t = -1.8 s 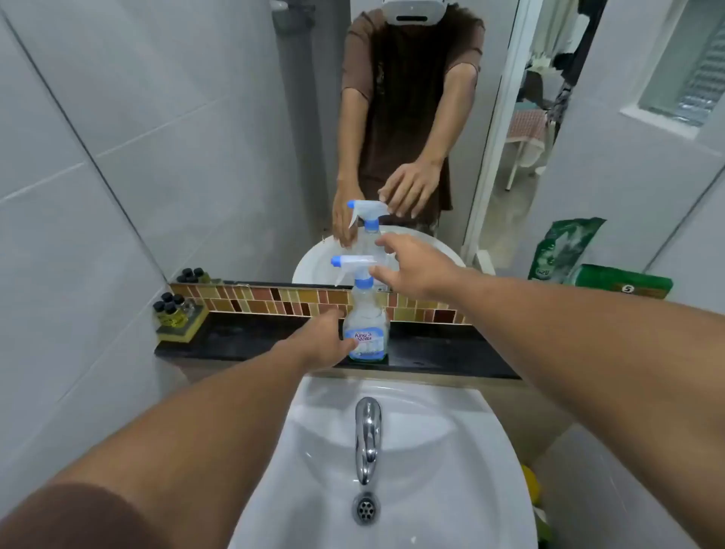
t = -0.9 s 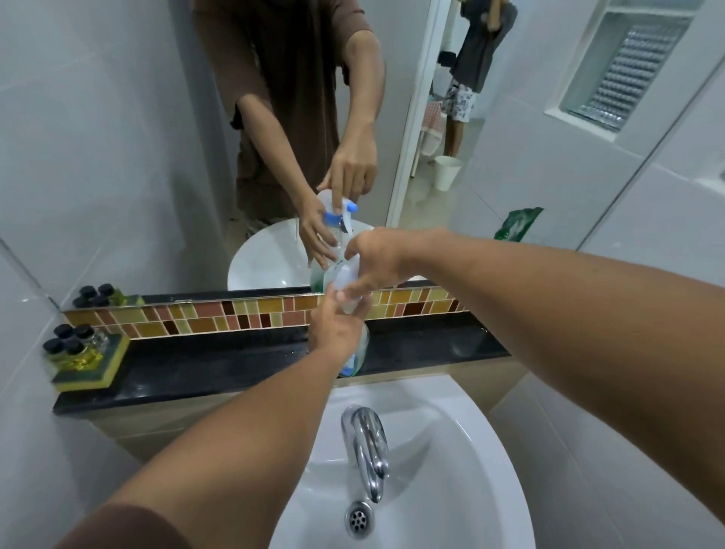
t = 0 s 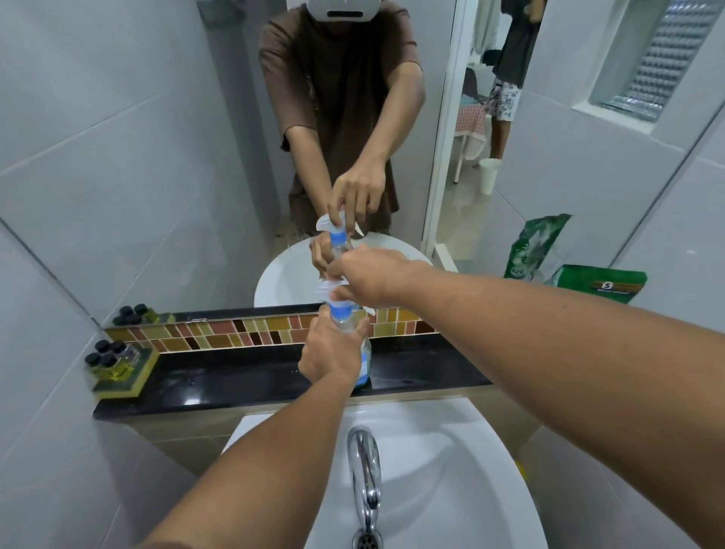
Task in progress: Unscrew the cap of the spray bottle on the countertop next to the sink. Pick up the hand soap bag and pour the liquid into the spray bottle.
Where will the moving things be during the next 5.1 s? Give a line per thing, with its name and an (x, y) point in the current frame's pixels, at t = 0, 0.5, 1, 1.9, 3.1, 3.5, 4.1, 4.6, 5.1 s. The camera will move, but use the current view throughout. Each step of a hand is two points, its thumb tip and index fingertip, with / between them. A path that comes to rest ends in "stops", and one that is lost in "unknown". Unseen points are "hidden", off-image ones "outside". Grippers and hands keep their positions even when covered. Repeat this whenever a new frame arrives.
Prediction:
clear plastic spray bottle: (355, 351) (356, 352) (352, 351) (351, 350) (341, 357) (341, 358) (343, 356) (340, 354) (337, 354)
white and blue spray nozzle: (338, 294) (329, 310) (333, 294) (334, 296) (514, 193) (477, 337) (433, 353) stops
left hand: (366, 311)/(334, 315) (364, 312)/(332, 321) (365, 313)/(335, 316) (365, 315)/(336, 318) (359, 332)/(337, 326) (363, 338)/(340, 331) (363, 340)/(340, 327) (360, 353)/(346, 328) (342, 370)/(340, 338)
right hand: (332, 293)/(336, 281) (322, 291)/(321, 288) (325, 273)/(336, 267) (343, 293)/(320, 292) (502, 209)/(494, 198) (467, 339)/(469, 336) (429, 352)/(445, 356) (358, 374)/(358, 337) (347, 369)/(349, 339)

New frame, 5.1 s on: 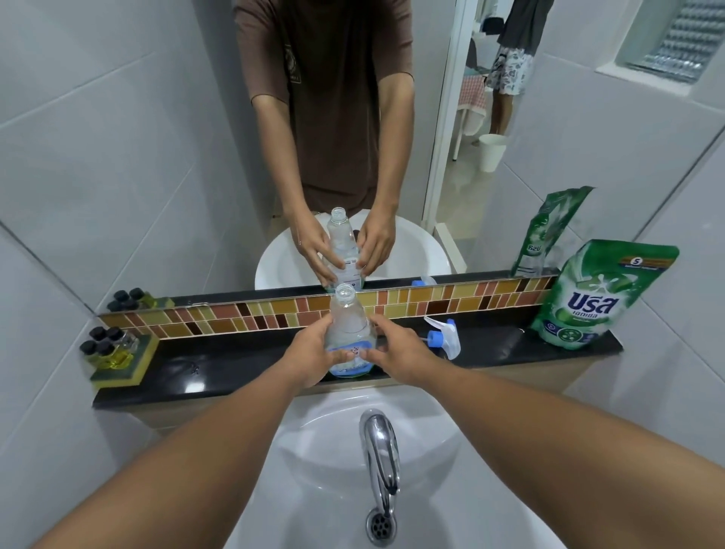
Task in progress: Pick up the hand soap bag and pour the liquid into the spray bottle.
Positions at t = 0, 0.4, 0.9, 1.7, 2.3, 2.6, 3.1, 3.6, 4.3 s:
green soap refill pouch: (599, 295) (599, 295) (599, 295) (597, 293) (517, 281) (468, 277) (416, 248) stops
left hand: (356, 354)/(352, 321) (348, 370)/(328, 326) (411, 385)/(395, 390) (565, 303)/(549, 294) (506, 296)/(484, 296) (461, 279)/(450, 304) (391, 248)/(430, 275) (384, 251)/(429, 270) (389, 251)/(435, 271)
right hand: (360, 353)/(361, 321) (385, 362)/(396, 321) (552, 368)/(563, 356) (611, 317)/(608, 303) (548, 294)/(537, 291) (498, 275)/(491, 273) (448, 230)/(447, 239) (437, 220)/(441, 231) (428, 210)/(428, 218)

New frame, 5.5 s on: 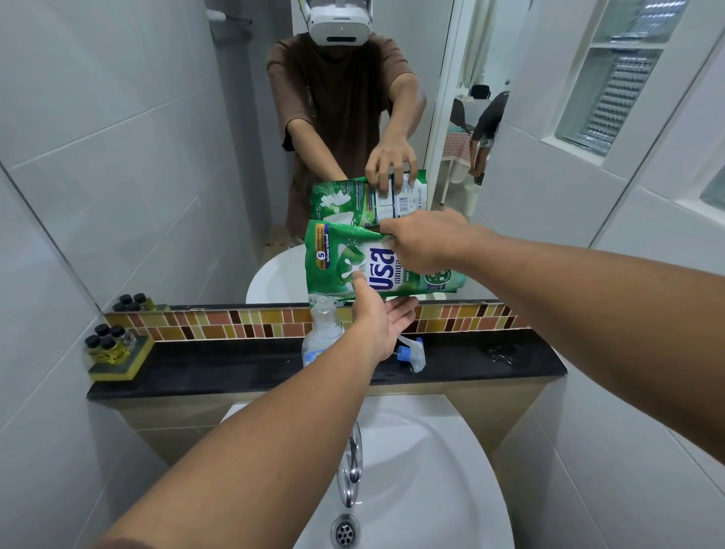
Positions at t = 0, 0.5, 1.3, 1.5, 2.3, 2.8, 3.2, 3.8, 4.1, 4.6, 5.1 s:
green soap refill pouch: (377, 263) (377, 260) (374, 257) (374, 256) (371, 255) (371, 256) (373, 258) (373, 257) (374, 264) (385, 301) (500, 310)
left hand: (362, 266)/(397, 286) (363, 264)/(396, 283) (360, 260)/(397, 274) (359, 259)/(397, 273) (359, 258)/(393, 275) (360, 259)/(394, 277) (361, 260)/(393, 279) (359, 263)/(391, 282) (359, 269)/(387, 289) (369, 293)/(366, 317) (489, 307)/(470, 303)
right hand: (389, 234)/(382, 234) (388, 233)/(380, 231) (386, 228)/(374, 221) (387, 227)/(372, 219) (384, 228)/(374, 224) (382, 229)/(373, 223) (388, 230)/(374, 226) (387, 232)/(375, 229) (389, 239)/(386, 246) (414, 309)/(413, 311) (519, 324)/(515, 324)

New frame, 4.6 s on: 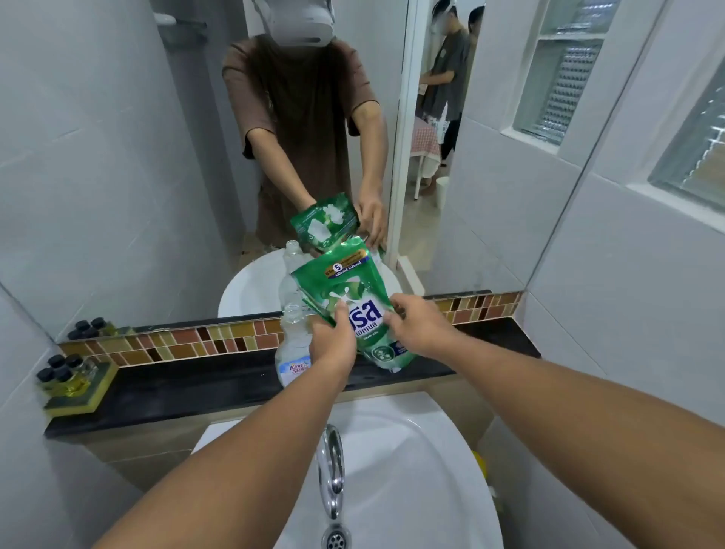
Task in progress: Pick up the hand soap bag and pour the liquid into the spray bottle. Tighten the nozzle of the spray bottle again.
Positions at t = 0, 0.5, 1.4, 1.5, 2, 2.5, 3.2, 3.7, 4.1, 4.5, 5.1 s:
white and blue spray nozzle: (391, 351) (391, 351) (391, 351) (391, 351) (391, 351) (391, 351) (391, 349) (392, 345) (440, 286) (428, 238) (298, 229)
green soap refill pouch: (356, 304) (477, 301) (512, 291) stops
left hand: (338, 298)/(338, 323) (460, 302)/(441, 299) (484, 329)/(460, 317) (471, 337)/(450, 329) (363, 370)/(355, 372) (286, 371)/(273, 371) (318, 322)/(303, 311) (318, 322)/(303, 313) (319, 324)/(306, 316) (316, 328)/(302, 316) (302, 331)/(286, 318)
right hand: (385, 310)/(384, 313) (491, 315)/(487, 316) (523, 344)/(523, 349) (513, 358)/(516, 362) (399, 367)/(406, 366) (332, 360)/(329, 335) (384, 356)/(391, 337) (383, 358)/(386, 342) (432, 302)/(430, 285) (419, 259)/(416, 238) (323, 264)/(287, 240)

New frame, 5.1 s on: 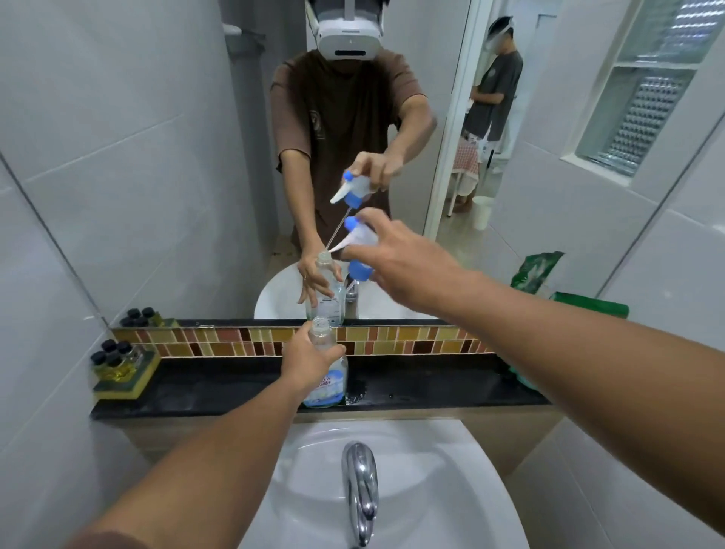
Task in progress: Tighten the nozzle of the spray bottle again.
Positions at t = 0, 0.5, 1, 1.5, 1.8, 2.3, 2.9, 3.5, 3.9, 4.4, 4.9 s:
white and blue spray nozzle: (359, 243) (318, 297) (319, 303) (318, 303) (319, 316) (314, 317) (320, 305) (316, 329) (311, 316) (318, 313) (320, 314)
left hand: (346, 344)/(330, 330) (345, 343)/(329, 330) (320, 326)/(327, 333) (345, 346)/(331, 335) stops
right hand: (381, 281)/(349, 254) (323, 312)/(303, 299) (295, 315)/(308, 314) (316, 308)/(304, 302) (297, 304)/(318, 282) (302, 288)/(324, 296) (320, 311)/(309, 289) (298, 291)/(319, 294) (310, 315)/(331, 312) (312, 280)/(337, 313) (320, 316)/(310, 295)

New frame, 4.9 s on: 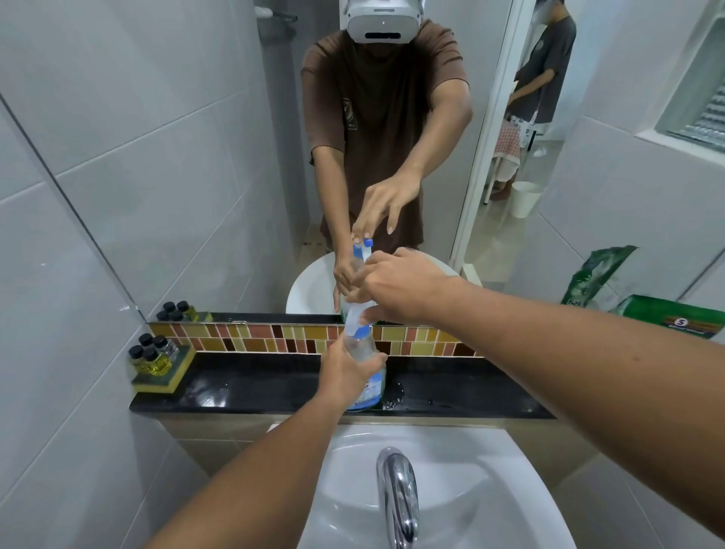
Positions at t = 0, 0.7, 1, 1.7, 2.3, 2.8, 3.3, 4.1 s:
clear plastic spray bottle: (366, 375) (366, 374) (366, 374) (363, 375) (362, 375) (360, 376) (268, 362) (196, 358)
white and blue spray nozzle: (357, 316) (353, 315) (353, 316) (361, 313) (362, 314) (362, 315) (272, 302) (189, 298)
left hand: (384, 351)/(366, 343) (386, 351)/(370, 340) (387, 352)/(371, 342) (387, 357)/(374, 345) (392, 365)/(376, 340) (358, 404)/(354, 364) (257, 385)/(261, 342) (184, 375)/(181, 339)
right hand: (358, 318)/(346, 294) (350, 318)/(339, 308) (351, 317)/(338, 305) (374, 314)/(357, 300) (373, 328)/(373, 282) (378, 395)/(373, 362) (270, 374)/(279, 356) (203, 366)/(213, 353)

